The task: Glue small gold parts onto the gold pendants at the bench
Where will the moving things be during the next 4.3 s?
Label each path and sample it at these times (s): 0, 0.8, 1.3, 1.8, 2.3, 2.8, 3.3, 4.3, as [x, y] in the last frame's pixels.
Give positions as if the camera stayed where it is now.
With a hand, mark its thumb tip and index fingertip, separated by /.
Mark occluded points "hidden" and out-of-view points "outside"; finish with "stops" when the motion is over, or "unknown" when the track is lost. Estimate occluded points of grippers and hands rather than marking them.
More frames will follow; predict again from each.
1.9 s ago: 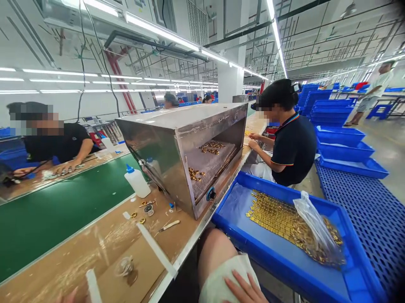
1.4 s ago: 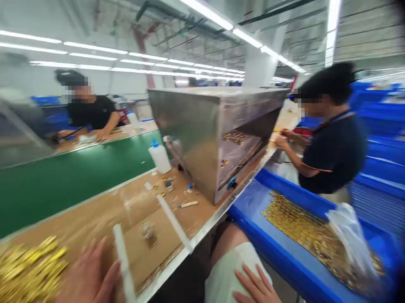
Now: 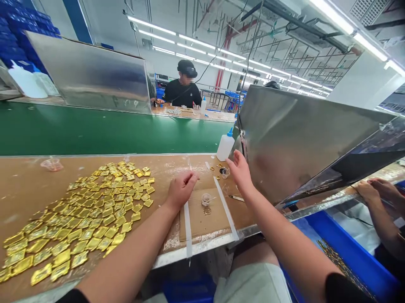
rectangular gold pendant: hidden hidden hidden hidden hidden hidden [191, 174] [200, 177]
left hand: [196, 173]/[198, 179] [167, 186]/[165, 190] [152, 188]/[154, 188] [156, 184]/[153, 184] [153, 188]/[150, 184] [150, 190]/[149, 191] [195, 176]/[192, 171] [205, 180]/[204, 174]
right hand: [227, 157]/[233, 149] [217, 187]/[225, 196] [211, 196]/[222, 202] [211, 195]/[221, 199] [209, 193]/[218, 199] [209, 192]/[217, 199] [208, 191]/[215, 199] [207, 194]/[220, 202]

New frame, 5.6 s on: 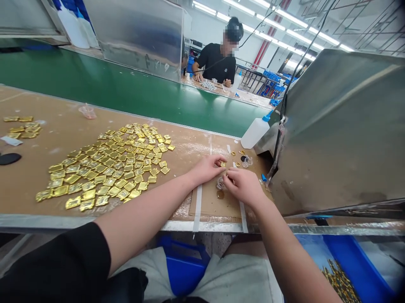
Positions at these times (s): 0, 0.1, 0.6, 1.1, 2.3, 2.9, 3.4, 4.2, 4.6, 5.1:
thin glue applicator stick: [223, 178] [224, 177] [230, 166] [231, 165] [395, 229] [395, 198] [368, 182] [249, 171] [229, 177] [223, 177]
left hand: [225, 169]/[227, 163] [225, 169]/[227, 164] [226, 172]/[226, 166] [227, 173]/[226, 167] [238, 175]/[225, 164] [233, 174]/[223, 164] unknown
right hand: [225, 177]/[233, 186] [225, 178]/[235, 185] [238, 161]/[240, 173] [235, 161]/[237, 173] outside/[397, 255] outside [392, 183]/[375, 179] [246, 175]/[255, 190] [230, 170]/[242, 180] [223, 176]/[235, 184]

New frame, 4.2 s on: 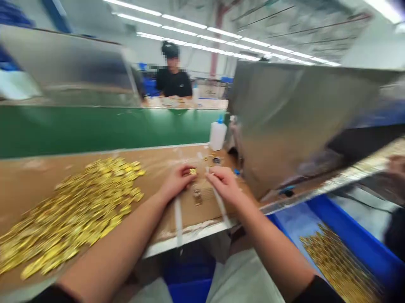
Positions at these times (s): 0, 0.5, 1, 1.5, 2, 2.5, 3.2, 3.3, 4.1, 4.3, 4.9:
thin glue applicator stick: [206, 173] [201, 183] [198, 185] [202, 171] [201, 170] [200, 170] [198, 187] [199, 187] [202, 171] stops
right hand: [203, 177]/[217, 187] [195, 177]/[208, 183] [194, 185]/[205, 187] [201, 164]/[208, 175] [199, 165]/[207, 175] [198, 166]/[208, 175] [195, 186]/[206, 188] [194, 183]/[207, 186] [200, 167]/[208, 176] stops

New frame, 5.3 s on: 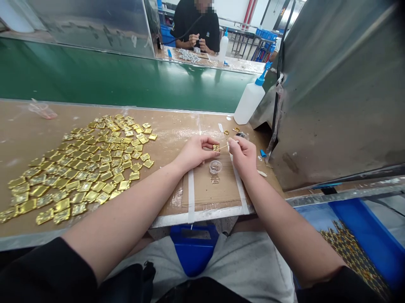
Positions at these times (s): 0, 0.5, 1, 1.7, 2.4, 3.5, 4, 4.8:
rectangular gold pendant: [216, 148] [216, 143] [212, 143] [214, 143] [211, 133] stops
thin glue applicator stick: [224, 146] [217, 163] [237, 165] [219, 163] stops
small gold part: hidden hidden hidden hidden [243, 135] [233, 131] [232, 134] [227, 131]
left hand: [221, 154]/[218, 146] [219, 150]/[218, 141] [219, 148]/[214, 140] [225, 152]/[213, 139] [214, 138]/[214, 129] stops
right hand: [230, 140]/[238, 154] [216, 159]/[229, 169] [268, 170]/[251, 178] [341, 156]/[344, 158] [243, 131]/[243, 138] [233, 129]/[232, 139] [233, 130]/[231, 140] [231, 127]/[229, 138]

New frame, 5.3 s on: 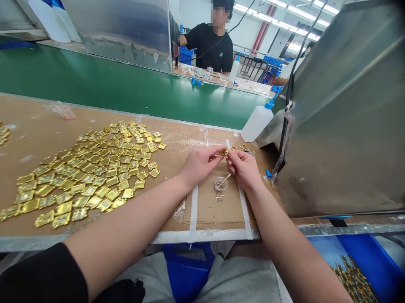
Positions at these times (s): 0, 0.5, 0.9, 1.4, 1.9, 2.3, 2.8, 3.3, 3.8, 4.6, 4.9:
rectangular gold pendant: [223, 153] [223, 153] [224, 152] [224, 152] [225, 153] [225, 155] [225, 154] [220, 151] [222, 158] [231, 158] [231, 158]
left hand: [221, 157]/[228, 149] [222, 158]/[228, 149] [221, 156]/[228, 150] [220, 156]/[228, 150] [221, 157]/[230, 150] [223, 158]/[232, 153] [223, 159]/[232, 152] [220, 150]/[222, 147] [223, 157]/[229, 152] [230, 159]/[225, 160] [229, 158]/[227, 154]
right hand: [228, 151]/[229, 161] [226, 151]/[228, 160] [226, 151]/[226, 159] [225, 152]/[226, 159] [226, 152]/[227, 158] [227, 153]/[227, 158] [226, 152]/[227, 158] [235, 147]/[230, 150] [221, 163]/[220, 159] [229, 161]/[229, 162] [230, 162]/[229, 162]

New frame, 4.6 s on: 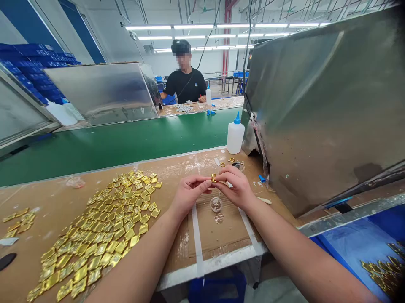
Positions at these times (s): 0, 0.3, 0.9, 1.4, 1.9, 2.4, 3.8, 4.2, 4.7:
right hand: [213, 183]/[213, 183] [212, 184]/[212, 184] [211, 180]/[209, 173] [213, 178]/[209, 172] [213, 177]/[209, 174] [212, 177]/[209, 176] [210, 179]/[203, 178] stops

